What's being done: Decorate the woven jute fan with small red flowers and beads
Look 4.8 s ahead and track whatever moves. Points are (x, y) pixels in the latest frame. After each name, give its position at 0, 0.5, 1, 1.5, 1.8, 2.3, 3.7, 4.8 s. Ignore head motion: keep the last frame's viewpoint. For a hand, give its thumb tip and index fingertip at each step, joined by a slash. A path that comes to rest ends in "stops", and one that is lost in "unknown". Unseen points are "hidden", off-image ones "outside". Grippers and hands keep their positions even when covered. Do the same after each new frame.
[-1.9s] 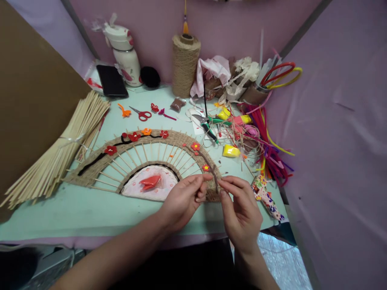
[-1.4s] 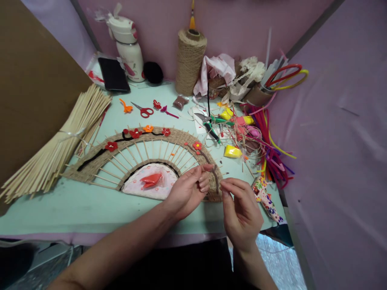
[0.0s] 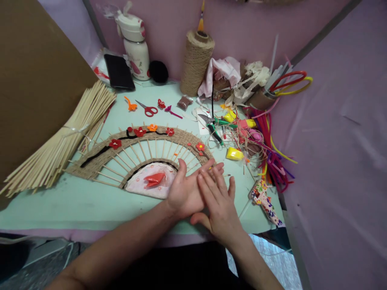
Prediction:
tiny red clay bead: hidden (204, 176) (202, 181) (199, 186) (203, 185) (204, 184) (205, 151) hidden
left hand: (180, 156)/(213, 158) (186, 157)/(214, 158) (187, 158)/(216, 162) (183, 160)/(217, 161) (185, 160)/(219, 163) (185, 159)/(217, 162) (208, 184)/(217, 184) (211, 186)/(218, 188)
right hand: (187, 218)/(196, 180) (199, 225)/(207, 181) (184, 229)/(193, 184) (190, 222)/(198, 181) (193, 219)/(199, 180) (209, 198)/(202, 186) (208, 155)/(205, 153) (207, 159)/(205, 154)

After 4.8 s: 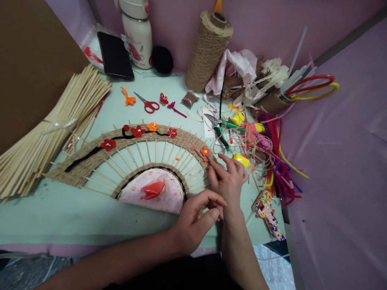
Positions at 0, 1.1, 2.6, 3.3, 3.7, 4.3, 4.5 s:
small plastic bag of red clay: (154, 189) (154, 189) (185, 208) (193, 211) (194, 212) (195, 225) (165, 199)
left hand: (221, 209)/(226, 208) (162, 203)/(149, 171) (186, 216)/(187, 205) (189, 214)/(198, 207) (186, 215)/(198, 209) (182, 227)/(196, 221) (160, 205)/(172, 194)
right hand: (212, 166)/(210, 161) (226, 188)/(230, 176) (204, 210)/(195, 205) (200, 212)/(199, 209) (201, 216)/(201, 216) (202, 232)/(205, 238) (218, 223)/(218, 226)

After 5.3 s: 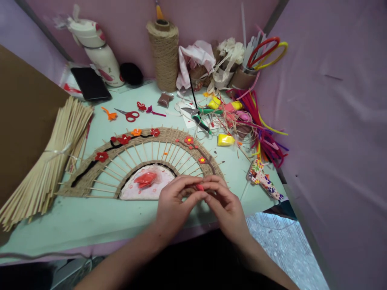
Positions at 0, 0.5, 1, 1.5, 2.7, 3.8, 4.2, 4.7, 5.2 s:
small red clay lump: (200, 188) (217, 188) hidden hidden (234, 188) (185, 187) (168, 186) hidden hidden
left hand: (206, 191)/(204, 182) (211, 185)/(209, 175) (224, 205)/(218, 193) (228, 206)/(218, 194) (222, 194)/(218, 186) (169, 203)/(180, 209) (163, 198)/(169, 204) (168, 170)/(189, 165) (164, 169)/(197, 162)
right hand: (205, 194)/(200, 189) (220, 190)/(217, 178) (220, 206)/(218, 205) (223, 211)/(220, 202) (234, 189)/(230, 186) (163, 190)/(164, 187) (174, 193)/(165, 185) (201, 211)/(196, 186) (191, 215)/(187, 187)

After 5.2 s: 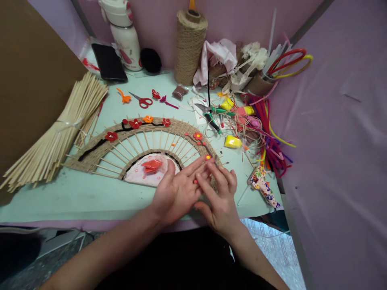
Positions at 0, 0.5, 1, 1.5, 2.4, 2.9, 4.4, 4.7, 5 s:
small red clay ball: (195, 182) (202, 183) (209, 184) (217, 184) (214, 159) stops
left hand: (173, 158)/(205, 157) (177, 154)/(204, 155) (183, 154)/(207, 154) (197, 160)/(216, 163) (213, 185)/(223, 188) (212, 186)/(223, 188) (211, 185)/(222, 187) (212, 186)/(221, 187) (216, 199)/(220, 197)
right hand: (194, 205)/(193, 178) (184, 221)/(183, 187) (199, 210)/(194, 184) (218, 185)/(217, 177) (218, 160)/(218, 150) (217, 160)/(216, 153) (218, 167)/(216, 157) (216, 167)/(214, 159) (227, 169)/(226, 157)

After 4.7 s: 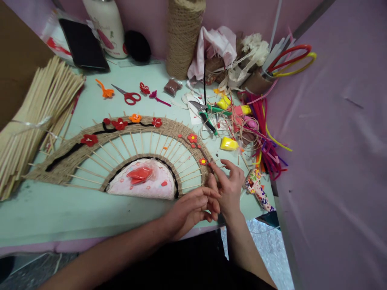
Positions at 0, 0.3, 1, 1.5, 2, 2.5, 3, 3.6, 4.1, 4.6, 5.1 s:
small red clay lump: (164, 184) (164, 184) hidden hidden hidden hidden hidden (199, 199) (202, 201) (205, 203) (198, 197)
left hand: (208, 198)/(218, 198) (213, 215)/(217, 210) (165, 188)/(174, 181) (197, 204)/(191, 191) (217, 204)/(211, 195) (213, 204)/(209, 194) (213, 202)/(209, 193) (203, 193)/(203, 191) (211, 213)/(206, 198) (207, 200)/(206, 194) (201, 193)/(207, 189)
right hand: (212, 173)/(210, 164) (224, 177)/(224, 165) (233, 197)/(234, 187) (218, 188)/(216, 177) (209, 175)/(210, 164) (210, 176)/(210, 163) (214, 176)/(215, 163) (218, 195)/(211, 185) (222, 205)/(217, 198) (221, 202)/(215, 195) (220, 207)/(215, 199)

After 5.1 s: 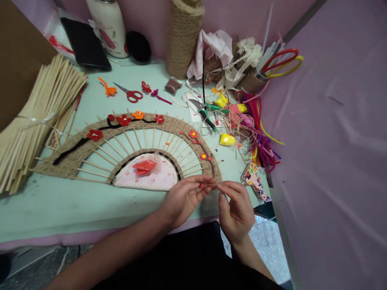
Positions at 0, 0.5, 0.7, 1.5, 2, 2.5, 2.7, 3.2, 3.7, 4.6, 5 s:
small red clay lump: (201, 186) hidden hidden hidden hidden hidden hidden (196, 192) (197, 188) hidden hidden
left hand: (204, 183)/(210, 179) (188, 167)/(210, 167) (184, 166)/(209, 165) (175, 164)/(209, 164) (183, 168)/(220, 170) (178, 165)/(212, 166) (172, 162)/(205, 162) (180, 164)/(210, 166) (179, 164)/(211, 165) (171, 162)/(200, 158) (169, 161)/(201, 158)
right hand: (222, 194)/(218, 186) (197, 200)/(202, 175) (190, 211)/(192, 182) (190, 220)/(195, 177) (188, 213)/(200, 172) (177, 234)/(185, 180) (188, 235)/(193, 185) (211, 193)/(211, 178) (202, 191)/(196, 185) (187, 222)/(185, 190) (185, 229)/(182, 191)

